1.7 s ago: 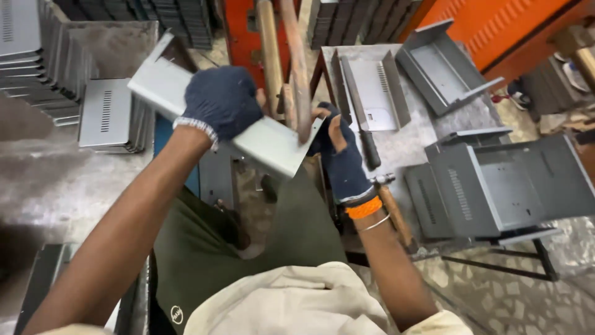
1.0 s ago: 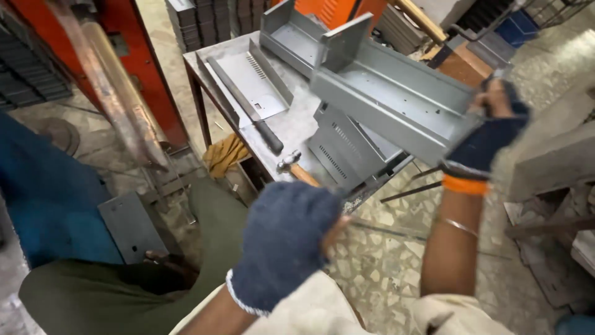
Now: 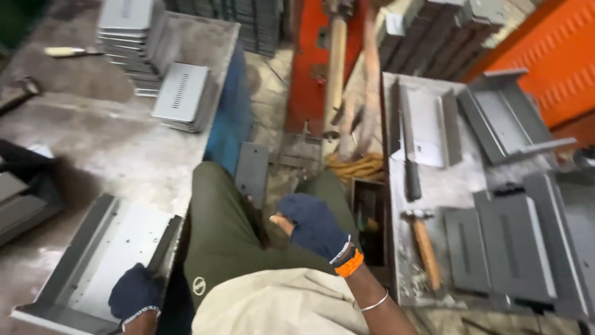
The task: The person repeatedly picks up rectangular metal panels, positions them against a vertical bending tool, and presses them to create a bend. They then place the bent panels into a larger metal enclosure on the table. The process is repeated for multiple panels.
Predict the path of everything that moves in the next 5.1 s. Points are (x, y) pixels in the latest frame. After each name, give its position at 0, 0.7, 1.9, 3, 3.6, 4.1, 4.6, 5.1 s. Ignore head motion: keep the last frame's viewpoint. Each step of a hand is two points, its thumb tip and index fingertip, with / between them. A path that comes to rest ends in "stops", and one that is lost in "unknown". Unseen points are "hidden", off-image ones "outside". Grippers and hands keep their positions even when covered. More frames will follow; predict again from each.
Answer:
grey bent metal tray with keyholes: (107, 265) (219, 115) (247, 143) (395, 168) (400, 166) (413, 138) (402, 116) (399, 108)
small vented metal panel: (180, 91) (180, 91) (216, 183) (299, 177) (315, 177) (323, 148) (319, 130) (318, 127)
left hand: (157, 277)/(148, 278) (139, 75)/(122, 62) (211, 187)/(231, 176) (286, 182)/(303, 190) (315, 171)/(324, 175) (356, 215)/(316, 141) (346, 183)/(308, 125) (348, 185)/(310, 125)
right hand: (275, 220)/(280, 213) (256, 166)/(268, 132) (261, 186)/(310, 154) (383, 191)/(382, 189) (382, 212)/(374, 194) (396, 174)/(393, 159) (391, 152)/(387, 143) (385, 149)/(384, 140)

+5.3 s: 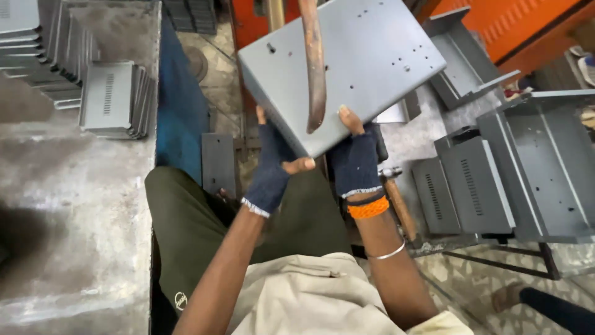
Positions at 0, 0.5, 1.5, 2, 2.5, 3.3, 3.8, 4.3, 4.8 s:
grey bent metal tray with keyholes: (341, 70) (351, 106) (351, 94) (354, 79) (352, 85) (298, 76) (311, 73) (326, 109) (312, 146)
small vented metal panel: (270, 107) (327, 181) (339, 172) (352, 155) (349, 162) (289, 156) (294, 149) (280, 154) (285, 179)
left hand: (319, 171)/(258, 111) (276, 139)/(285, 111) (285, 144)/(295, 129) (308, 144)/(306, 121) (304, 153)/(286, 116) (241, 142)/(235, 122) (250, 128)/(241, 106) (299, 145)/(271, 123) (303, 141)/(276, 144)
right hand: (349, 112)/(352, 101) (384, 131)/(373, 131) (392, 128)/(391, 114) (408, 96)/(395, 92) (393, 112)/(377, 109) (347, 105)/(335, 95) (349, 119)/(338, 108) (346, 140)/(352, 136) (389, 188)/(402, 184)

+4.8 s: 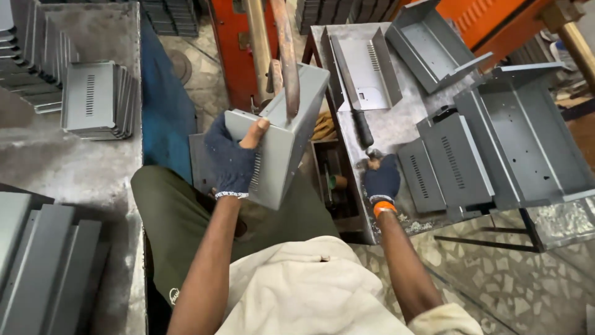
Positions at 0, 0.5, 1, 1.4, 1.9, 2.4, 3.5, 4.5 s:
grey bent metal tray with keyholes: (284, 126) (282, 132) (297, 100) (313, 117) (338, 114) (343, 108) (342, 112) (335, 96)
small vented metal panel: (260, 160) (261, 167) (251, 135) (261, 137) (271, 127) (272, 129) (272, 131) (266, 117)
ball-peen hammer with wooden handle: (379, 175) (315, 184) (370, 179) (374, 182) (380, 185) stops
left hand: (273, 121)/(249, 126) (269, 123)/(248, 134) (259, 116)/(229, 96) (270, 120)/(248, 91) (283, 127)/(268, 87) (283, 135)/(267, 94) (280, 136)/(264, 94) (274, 113)/(258, 78)
right hand: (370, 168)/(382, 163) (301, 147)/(307, 151) (361, 175)/(373, 151) (332, 100)/(337, 88) (317, 87)/(331, 101) (317, 93)/(331, 103) (315, 89)/(329, 99) (310, 75)/(322, 84)

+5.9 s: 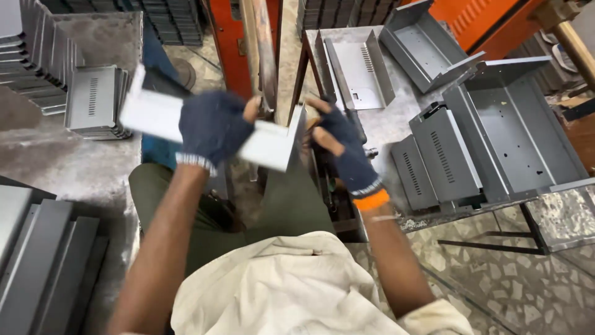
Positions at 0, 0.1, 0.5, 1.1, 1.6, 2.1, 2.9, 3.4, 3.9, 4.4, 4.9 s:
grey bent metal tray with keyholes: (212, 126) (200, 100) (191, 93) (194, 93) (192, 91) (190, 85) (185, 97) (189, 98) stops
left hand: (262, 102)/(242, 126) (255, 80)/(238, 94) (241, 69)/(227, 77) (252, 73)/(241, 84) (252, 78)/(239, 85) (256, 83)/(241, 90) (253, 96)/(246, 92) (253, 89)/(244, 93) (254, 90)/(245, 97) (254, 93)/(246, 99) (256, 106)/(253, 105)
right hand: (308, 138)/(310, 105) (291, 126)/(296, 81) (278, 114)/(279, 76) (275, 109)/(280, 71) (275, 115)/(281, 79) (277, 125)/(285, 88) (279, 134)/(286, 94) (277, 130)/(287, 92) (277, 133)/(281, 94) (276, 132)/(282, 93) (275, 137)/(287, 97)

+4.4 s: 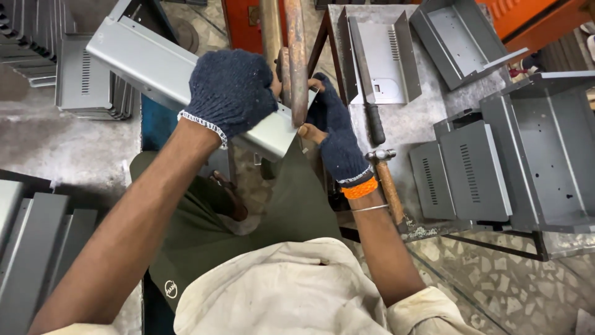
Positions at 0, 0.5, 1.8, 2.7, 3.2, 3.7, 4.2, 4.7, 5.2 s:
grey bent metal tray with keyholes: (195, 86) (199, 83) (208, 96) (241, 179) (253, 180) (301, 221) outside (594, 179) (581, 176)
ball-peen hammer with wooden handle: (389, 186) (389, 186) (389, 186) (381, 229) (390, 183) (386, 187) (382, 190) stops
left hand: (271, 80)/(260, 85) (271, 95)/(267, 93) (282, 91)/(265, 98) (293, 138)/(288, 153) (306, 141)/(297, 165) (406, 207)/(379, 228) (453, 236)/(466, 213) (418, 197)/(423, 183) (526, 208)/(594, 176)
right hand: (294, 130)/(304, 84) (291, 133)/(308, 87) (333, 103)/(321, 88) (370, 217)/(370, 220) (379, 189)/(391, 169) (434, 176)/(406, 174) (566, 153)/outside outside (584, 231)/(580, 228)

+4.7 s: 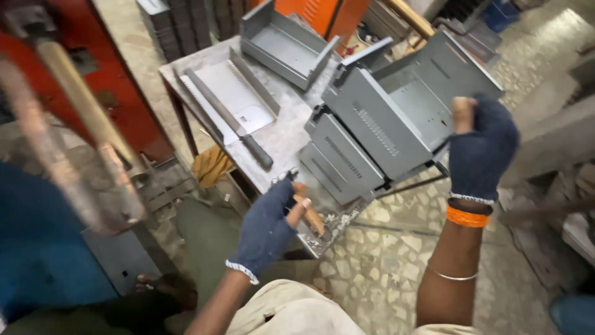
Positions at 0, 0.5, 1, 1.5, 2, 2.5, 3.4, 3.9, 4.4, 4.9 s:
grey sheet-metal enclosure: (358, 63) (358, 63) (358, 63) (358, 63) (414, 164) (431, 147) hidden hidden hidden hidden
grey bent metal tray with keyholes: (414, 107) (406, 109) (393, 100) (399, 108) (378, 121) (398, 110) (369, 165) hidden hidden hidden
grey sheet-metal enclosure: (344, 156) (344, 156) (344, 156) (344, 156) (325, 159) (340, 147) (326, 123) (326, 123) (326, 123) hidden
grey sheet-metal enclosure: (325, 175) (325, 175) (325, 175) (325, 175) (326, 179) (328, 163) (307, 172) stops
grey bent metal tray: hidden hidden hidden hidden hidden hidden outside outside outside (66, 246)
left hand: (304, 207)/(303, 190) (383, 161)/(404, 112) (377, 137)/(398, 109) (332, 153)/(311, 127) (313, 148)/(320, 166) (313, 152)/(316, 169) outside outside outside outside
right hand: (446, 104)/(445, 110) (436, 147)/(434, 145) (418, 141)/(420, 140) (436, 153)/(432, 143) (343, 205)/(360, 188) (357, 199)/(369, 191) (124, 332)/(99, 325) outside (36, 303)/(38, 250) (90, 286)/(119, 229)

